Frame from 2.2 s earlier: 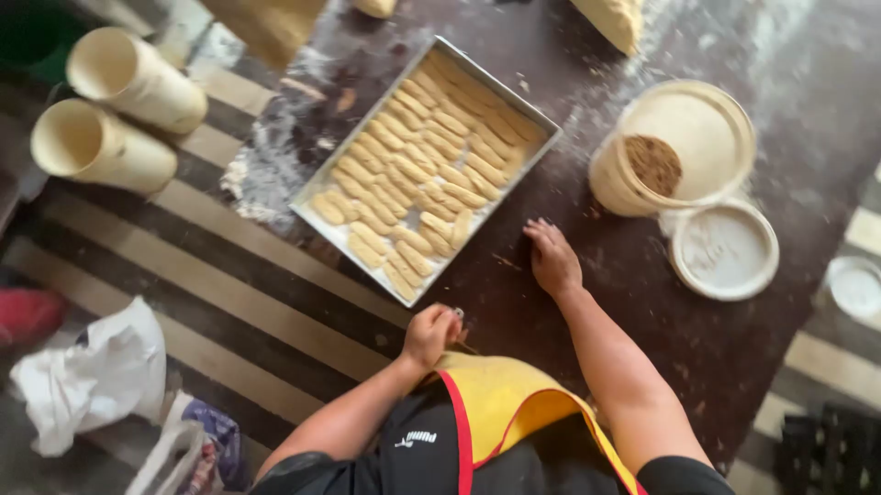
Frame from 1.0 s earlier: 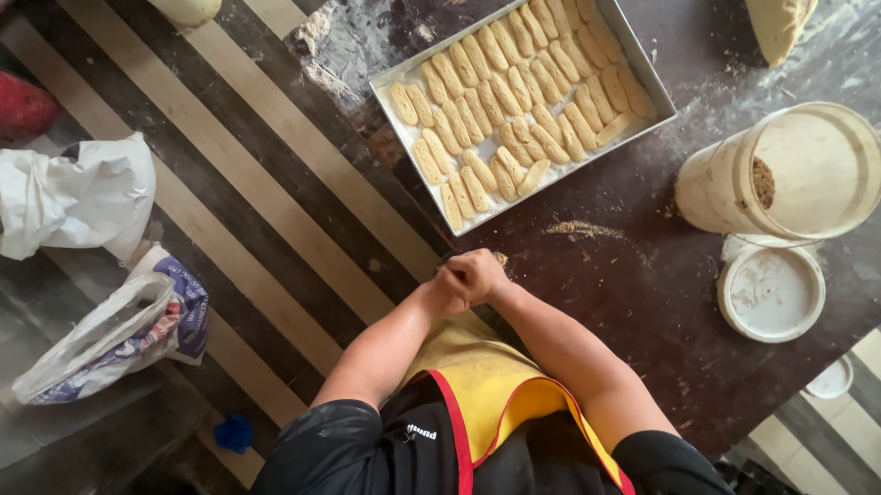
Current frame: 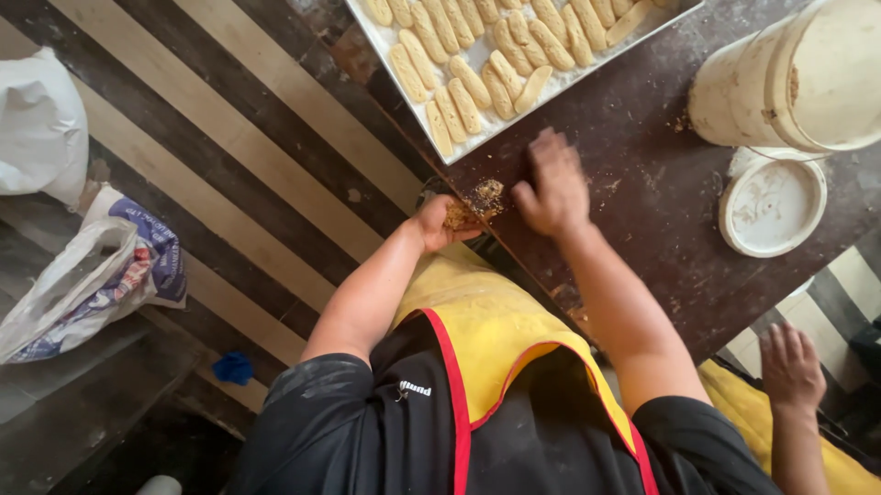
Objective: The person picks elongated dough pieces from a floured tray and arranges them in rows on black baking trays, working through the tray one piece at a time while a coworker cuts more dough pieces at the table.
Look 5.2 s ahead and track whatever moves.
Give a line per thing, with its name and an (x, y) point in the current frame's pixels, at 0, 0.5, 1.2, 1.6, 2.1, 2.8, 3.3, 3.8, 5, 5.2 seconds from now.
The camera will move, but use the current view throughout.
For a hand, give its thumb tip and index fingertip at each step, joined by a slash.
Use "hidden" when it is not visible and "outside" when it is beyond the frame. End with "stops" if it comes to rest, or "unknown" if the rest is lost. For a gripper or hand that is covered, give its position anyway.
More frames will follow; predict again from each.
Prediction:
cream plastic bucket with brown crumbs: (787, 80) (787, 80) (787, 80) (787, 80) (787, 80) outside (760, 219) (767, 233) (782, 238) (778, 235)
left hand: (465, 197)/(486, 205) (456, 191)/(479, 195) (459, 178)/(467, 183) (461, 165)/(446, 180) outside (860, 130)/(851, 127) (693, 247)/(703, 246) (693, 259)/(717, 262) (700, 268)/(710, 270) (696, 265)/(705, 268)
right hand: (519, 185)/(538, 137) (446, 237)/(456, 189) (448, 245)/(442, 198) (639, 233)/(653, 217) (702, 296)/(725, 289) (696, 294)/(710, 285) (830, 305)/(843, 306) (650, 229)/(647, 220) (720, 234)/(714, 222) (756, 236)/(761, 226)

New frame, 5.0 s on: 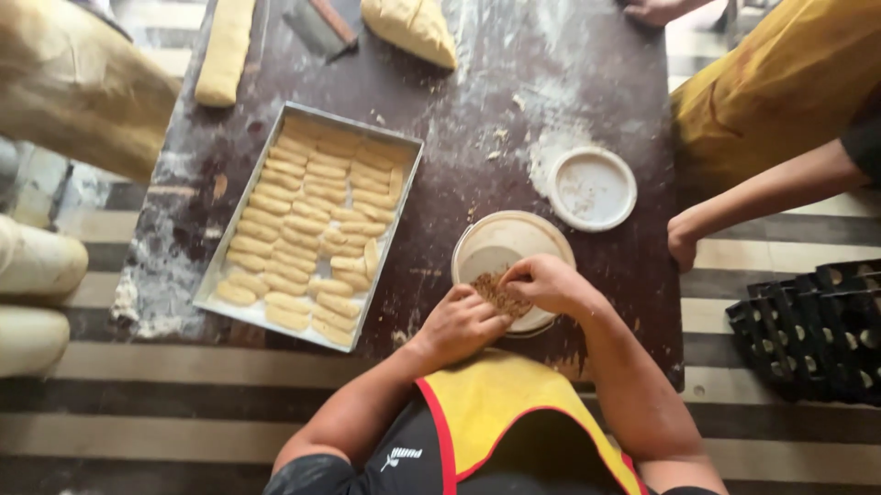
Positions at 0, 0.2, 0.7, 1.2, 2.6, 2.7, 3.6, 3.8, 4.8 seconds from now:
cream plastic bucket with brown crumbs: (512, 272) (509, 273) (518, 270) (521, 255) (495, 185) stops
round white bucket lid: (592, 188) (592, 188) (592, 188) (592, 188) (586, 193) (598, 197) (433, 212) (424, 255) (415, 241)
left hand: (498, 329)/(505, 324) (496, 329)/(503, 325) (503, 323)/(508, 320) (505, 308)/(507, 309) (573, 228)/(573, 226) (581, 232)/(580, 229) (415, 272)/(416, 262) (404, 304)/(407, 300) (400, 293)/(408, 288)
right hand: (512, 291)/(504, 288) (518, 276)/(513, 270) (687, 346)/(680, 400) (560, 283)/(573, 278) unknown

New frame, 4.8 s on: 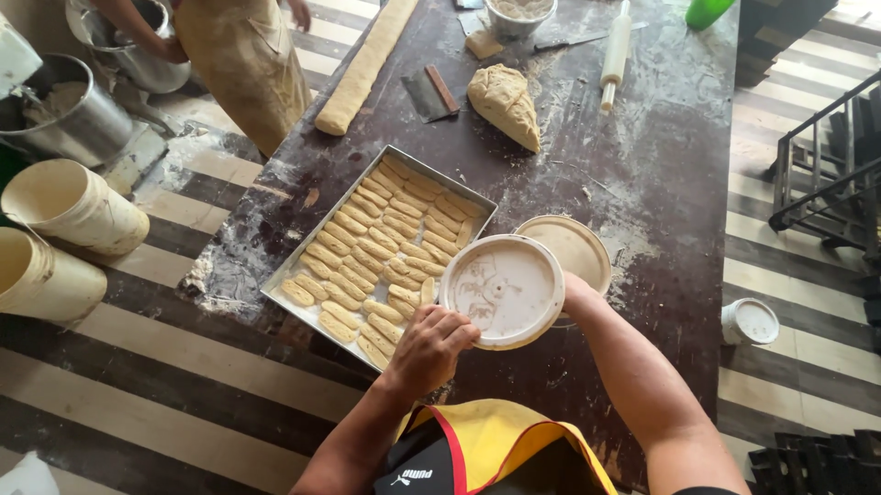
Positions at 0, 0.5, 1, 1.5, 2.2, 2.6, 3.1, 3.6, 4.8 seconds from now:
cream plastic bucket with brown crumbs: (567, 261) (567, 261) (567, 261) (567, 261) (567, 261) (558, 281) (562, 279) (602, 220) (598, 249)
round white bucket lid: (502, 292) (504, 297) (516, 288) (565, 276) (562, 272) (571, 272) (572, 269) (612, 206) (609, 233)
floured metal tray of dough pieces: (381, 258) (381, 258) (381, 258) (381, 258) (381, 258) (381, 258) (381, 258) (381, 258) (366, 298)
left hand: (466, 339)/(475, 336) (467, 341)/(477, 337) (479, 336)/(487, 333) (522, 315)/(535, 309) (535, 330)/(528, 284) (536, 311)/(492, 268) (540, 307)/(513, 277) (577, 233)/(556, 240) (295, 375)/(266, 368)
right hand: (529, 300)/(525, 287) (536, 303)/(536, 282) (560, 290)/(552, 281) (567, 420)/(567, 423) (607, 413)/(611, 406) outside (594, 470)/(593, 469) outside (615, 472)/(622, 462)

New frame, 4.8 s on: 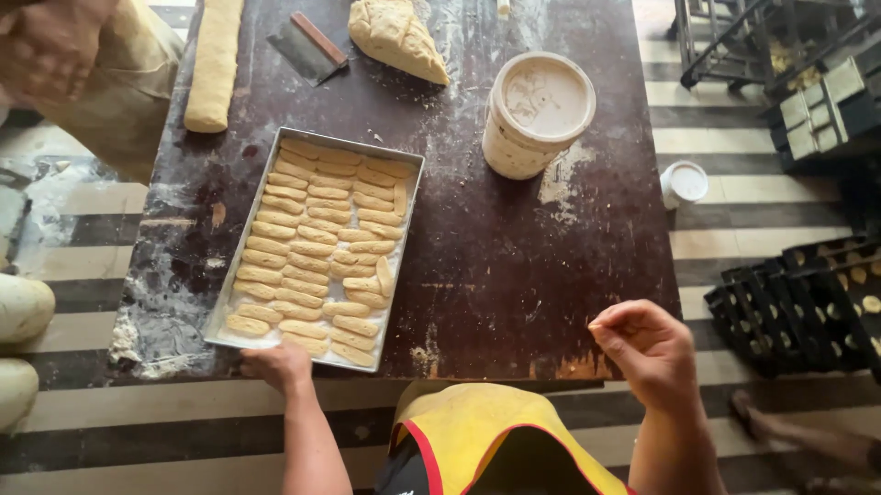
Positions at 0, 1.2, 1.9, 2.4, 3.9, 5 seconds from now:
floured metal tray of dough pieces: (321, 247) (334, 228) (382, 255) stops
black baking tray: hidden (682, 254) (637, 294) (557, 270) (522, 268) (522, 268)
elongated dough piece: hidden hidden hidden hidden (479, 297) (465, 312)
elongated dough piece: hidden hidden hidden hidden (508, 304) (492, 328)
left hand: (283, 343)/(251, 347) (268, 327)/(237, 320) (423, 345)/(418, 325) (417, 345)/(414, 330) (486, 334)/(486, 327) (463, 358)/(449, 320)
right hand: (600, 332)/(604, 321) (514, 351)/(522, 334) (557, 374)/(542, 354) (525, 394)/(506, 376) (511, 331)/(515, 320) (485, 361)/(498, 320)

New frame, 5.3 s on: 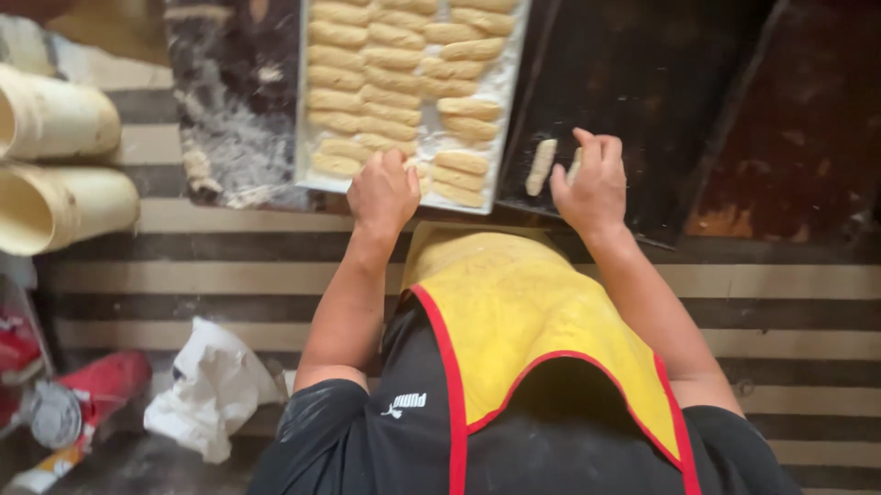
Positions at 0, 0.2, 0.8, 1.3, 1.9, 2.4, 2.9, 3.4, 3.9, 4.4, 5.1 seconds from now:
elongated dough piece: (575, 168) (603, 181) stops
elongated dough piece: (457, 179) (457, 179) (472, 182) (627, 156) (594, 152) (631, 194) stops
elongated dough piece: (461, 162) (451, 171) (521, 158) (652, 183) (627, 161) (664, 208) stops
elongated dough piece: (457, 195) (457, 195) (457, 195) (457, 195) (457, 195) (432, 204) (503, 193) (582, 93) (557, 90) (562, 108) (562, 108)
elongated dough piece: (468, 128) (468, 128) (468, 128) (468, 128) (468, 128) (468, 128) (504, 134) (632, 88) (590, 96) (611, 99) (586, 117)
elongated dough piece: (468, 107) (468, 107) (468, 107) (468, 107) (468, 107) (468, 107) (468, 107) (468, 107) (468, 107) (468, 107) (459, 124)
elongated dough piece: (472, 49) (472, 49) (472, 49) (472, 49) (472, 49) (472, 49) (472, 49) (472, 49) (472, 49) (472, 49) (454, 59)
left hand: (414, 168)/(403, 160) (431, 182)/(420, 181) (471, 179)/(461, 161) (593, 187)/(596, 176) (578, 177)/(580, 122) (430, 191)/(408, 188) (496, 207)/(495, 185) (553, 132)/(550, 116) (537, 97)/(546, 61) (448, 99)/(433, 103) (473, 135)/(460, 118)
right hand: (557, 172)/(583, 128) (491, 168)/(483, 149) (525, 168)/(529, 151) (632, 207)/(635, 190) (595, 179)/(617, 141) (470, 158)/(474, 147) (499, 148)/(499, 141) (596, 126)/(598, 101) (558, 116)/(581, 66) (583, 89)/(589, 66) (485, 70)/(489, 52)

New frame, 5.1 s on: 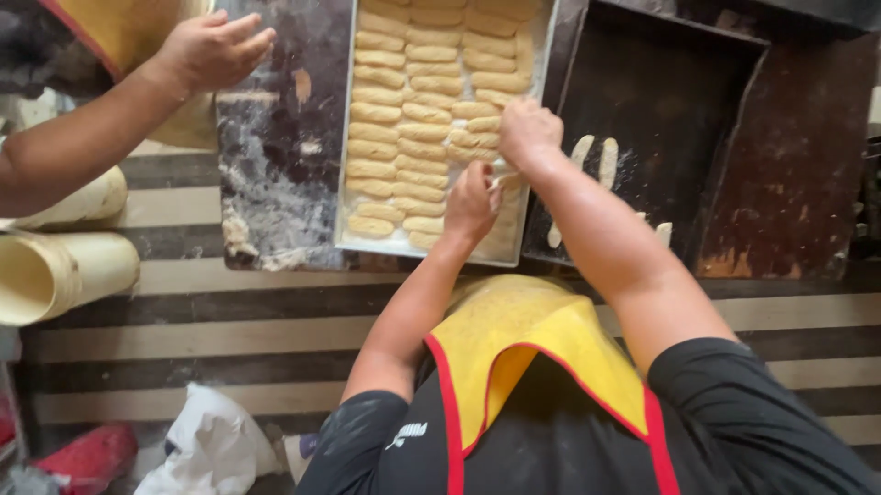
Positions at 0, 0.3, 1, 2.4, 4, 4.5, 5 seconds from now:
elongated dough piece: (580, 155) (580, 155) (580, 155) (559, 161) hidden (615, 233) (615, 233)
elongated dough piece: (498, 177) (521, 187) (654, 185) (682, 252) stops
elongated dough piece: (490, 124) (504, 137) (714, 177) (665, 185) hidden (710, 254) (710, 254)
left hand: (501, 186)/(489, 171) (475, 200)/(487, 182) (611, 198)/(614, 179) (565, 148)/(554, 132) (422, 43)/(415, 39) (601, 286)/(597, 290) (505, 229)/(480, 222)
right hand: (509, 130)/(512, 116) (475, 150)/(477, 141) (655, 194)/(656, 181) (620, 196)/(646, 156) unknown

